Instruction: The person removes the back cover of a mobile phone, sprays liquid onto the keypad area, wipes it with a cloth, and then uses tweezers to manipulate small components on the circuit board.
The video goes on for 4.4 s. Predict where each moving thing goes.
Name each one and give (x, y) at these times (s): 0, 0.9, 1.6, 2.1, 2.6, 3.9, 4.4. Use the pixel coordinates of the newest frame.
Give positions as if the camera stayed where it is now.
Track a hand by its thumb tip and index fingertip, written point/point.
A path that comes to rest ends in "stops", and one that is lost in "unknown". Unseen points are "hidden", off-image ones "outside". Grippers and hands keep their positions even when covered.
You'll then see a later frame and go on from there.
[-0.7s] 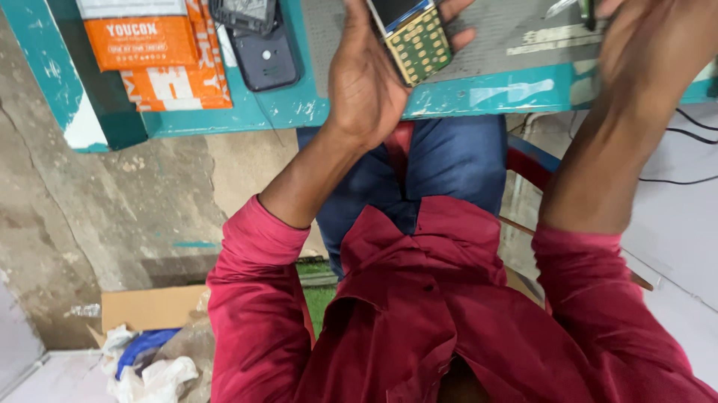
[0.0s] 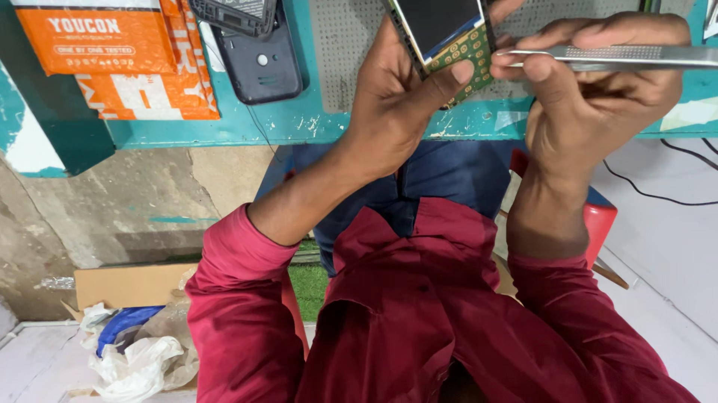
opened keypad phone with green circuit board: (447, 39) (453, 55) (463, 44) (461, 50) (462, 50) stops
metal tweezers: (623, 57) (604, 103) (604, 106) (600, 98) (601, 102) (602, 94) (599, 95)
left hand: (461, 71)/(448, 4) (455, 84)/outside (458, 64)/(446, 7) (465, 72)/outside (468, 72)/(454, 18) (465, 71)/(452, 15) (466, 70)/(448, 11)
right hand: (533, 39)/(594, 34) (489, 62)/(558, 69) (511, 64)/(559, 61) (498, 54)/(555, 58) (493, 58)/(550, 59) (493, 53)/(546, 52) (490, 57)/(541, 53)

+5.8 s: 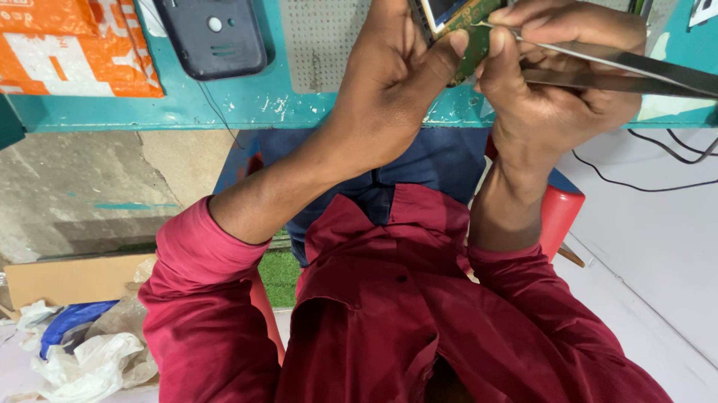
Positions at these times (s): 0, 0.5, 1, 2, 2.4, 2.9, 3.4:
metal tweezers: (611, 71) (610, 74) (609, 79) stops
left hand: (460, 41)/outside (459, 43)/outside (461, 44)/outside (459, 46)/outside (458, 46)/outside (453, 37)/outside (447, 32)/outside
right hand: (487, 25)/(545, 19) (488, 28)/(545, 23) (484, 27)/(545, 25) (477, 26)/(538, 32) (473, 31)/(534, 34) (477, 29)/(539, 29) (478, 29)/(539, 30)

